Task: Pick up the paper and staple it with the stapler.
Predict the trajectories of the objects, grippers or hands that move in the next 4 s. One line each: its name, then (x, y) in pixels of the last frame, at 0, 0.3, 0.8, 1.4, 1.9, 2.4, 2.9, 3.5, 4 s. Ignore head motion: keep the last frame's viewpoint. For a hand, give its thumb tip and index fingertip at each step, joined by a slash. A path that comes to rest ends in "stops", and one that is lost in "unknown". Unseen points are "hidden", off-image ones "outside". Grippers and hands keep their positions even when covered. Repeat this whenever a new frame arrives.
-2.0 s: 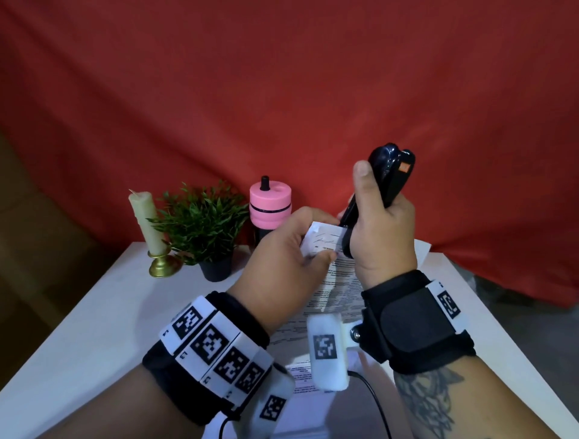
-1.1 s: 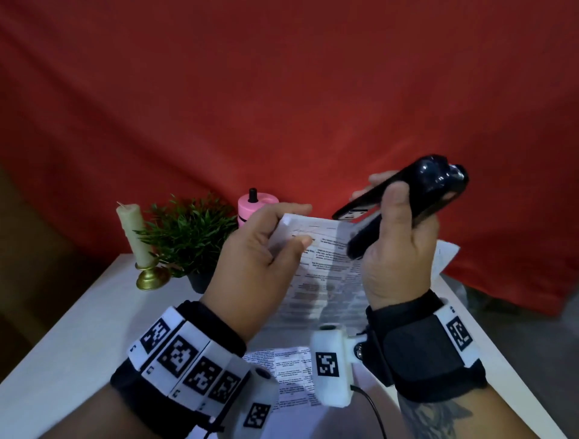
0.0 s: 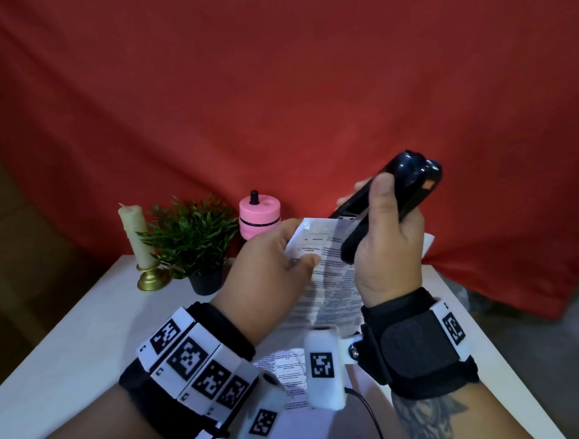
black stapler: (394, 199) (431, 209) (425, 207) (400, 185) (414, 188) (435, 214) (402, 204) (372, 323) (380, 356)
printed paper sheets: (330, 281) (334, 255) (335, 263) (333, 278) (338, 270) (340, 248) (317, 316) (296, 350) (301, 353)
left hand: (320, 252)/(331, 231) (314, 261)/(332, 250) (316, 238)/(323, 240) (319, 232)/(329, 227) (321, 247)/(334, 232) (324, 265)/(330, 246) (303, 251)/(300, 238) (250, 293)/(269, 284) (261, 282)/(284, 265)
right hand: (379, 167)/(354, 196) (431, 187)/(398, 179) (415, 183)/(384, 189) (390, 152)/(369, 195) (407, 163)/(376, 179) (418, 203)/(398, 190) (382, 180)/(381, 199) (368, 315)/(371, 331) (354, 303)/(355, 319)

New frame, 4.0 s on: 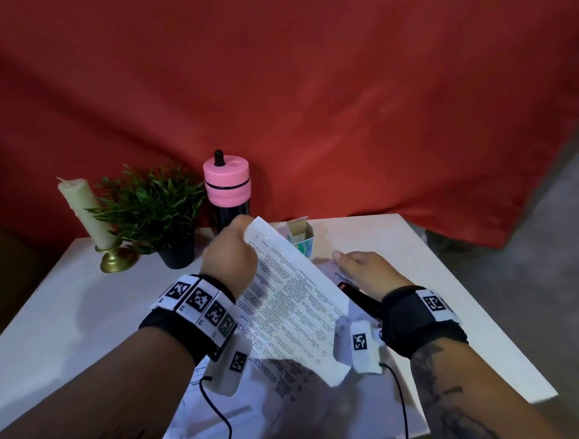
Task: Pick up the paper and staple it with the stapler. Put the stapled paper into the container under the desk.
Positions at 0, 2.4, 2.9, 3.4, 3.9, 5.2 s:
printed paper sheets: (288, 308) outside outside outside outside outside
left hand: (239, 246)/(260, 225) outside outside outside outside outside
right hand: (333, 255)/(335, 270) outside outside outside outside outside

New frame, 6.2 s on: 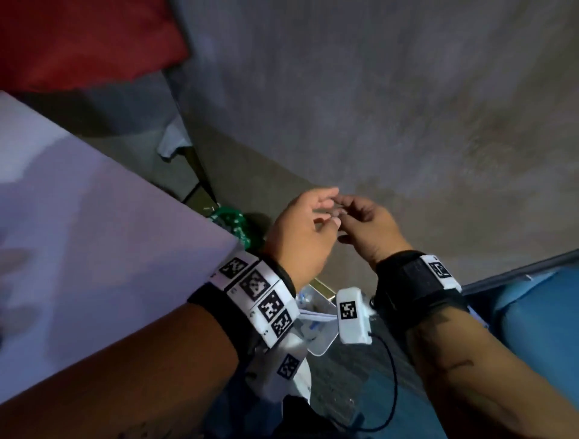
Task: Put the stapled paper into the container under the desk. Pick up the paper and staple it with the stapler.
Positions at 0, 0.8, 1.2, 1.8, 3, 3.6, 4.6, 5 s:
left hand: (333, 220)/(335, 190) outside outside outside unknown
right hand: (334, 214)/(328, 199) outside outside outside unknown

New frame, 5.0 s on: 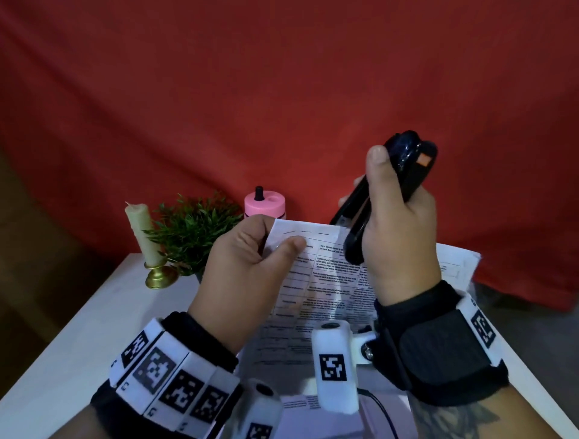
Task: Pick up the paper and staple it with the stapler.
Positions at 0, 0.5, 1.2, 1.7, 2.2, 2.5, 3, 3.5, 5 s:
black stapler: (391, 188) (391, 184) (430, 225) (412, 200) (379, 190) (383, 191) (405, 196) (418, 204) (371, 357)
printed paper sheets: (326, 294) (324, 292) (335, 261) (333, 286) (332, 294) (333, 294) (325, 283) (324, 254) (296, 348)
left hand: (300, 236)/(306, 237) (311, 240)/(312, 243) (312, 264)/(320, 263) (317, 244)/(320, 231) (323, 253)/(317, 236) (331, 255)/(324, 236) (301, 250)/(314, 244) (285, 258)/(303, 258) (282, 265)/(308, 259)
right hand: (372, 151)/(353, 194) (369, 155)/(360, 202) (426, 204)/(398, 189) (401, 168)/(366, 194) (360, 156)/(347, 206) (360, 161)/(361, 210) (411, 156)/(380, 183) (429, 167)/(391, 181) (348, 296)/(345, 311)

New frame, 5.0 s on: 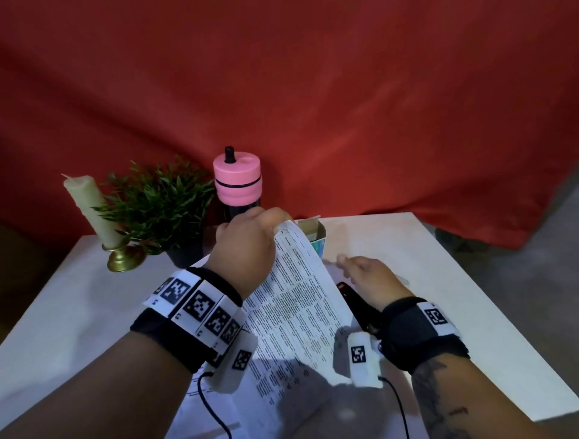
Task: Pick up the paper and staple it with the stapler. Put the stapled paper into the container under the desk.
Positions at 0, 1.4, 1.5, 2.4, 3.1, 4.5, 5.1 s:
printed paper sheets: (289, 317) outside outside outside outside outside hidden
left hand: (265, 232)/(293, 224) outside outside outside outside outside (405, 278)/(412, 275)
right hand: (335, 257)/(333, 272) outside outside outside outside outside (420, 276)/(413, 271)

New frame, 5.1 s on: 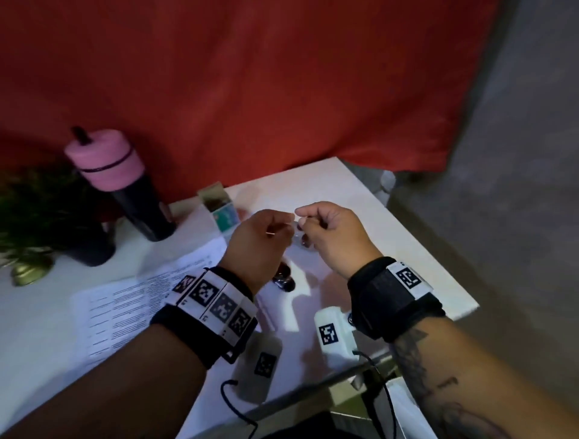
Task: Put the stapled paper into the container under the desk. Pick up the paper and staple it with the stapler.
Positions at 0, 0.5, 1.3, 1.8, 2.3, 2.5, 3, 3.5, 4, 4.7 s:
black stapler: (283, 276) hidden hidden (259, 258) (160, 132) (89, 134) (29, 129) (11, 117) (52, 95) (59, 86)
printed paper sheets: (136, 312) (167, 318) (150, 295) (142, 299) (103, 296) (58, 278) (29, 267) (14, 261) (2, 228) (26, 221)
left hand: (289, 226)/(294, 221) (165, 294)/(169, 287) (87, 271)/(45, 261) (70, 259)/(76, 258) (71, 234)/(77, 231) (64, 211)/(70, 213) (61, 198)/(75, 210) (76, 196)/(80, 202) (72, 213)/(58, 198) (57, 180)/(46, 151)
right hand: (303, 220)/(294, 217) (236, 263)/(226, 251) (235, 243)/(229, 239) (264, 270)/(277, 266) (148, 138)/(156, 132) (75, 110)/(90, 130) (9, 104)/(55, 144) outside/(57, 147) (31, 64)/(84, 88) (24, 46)/(93, 88)

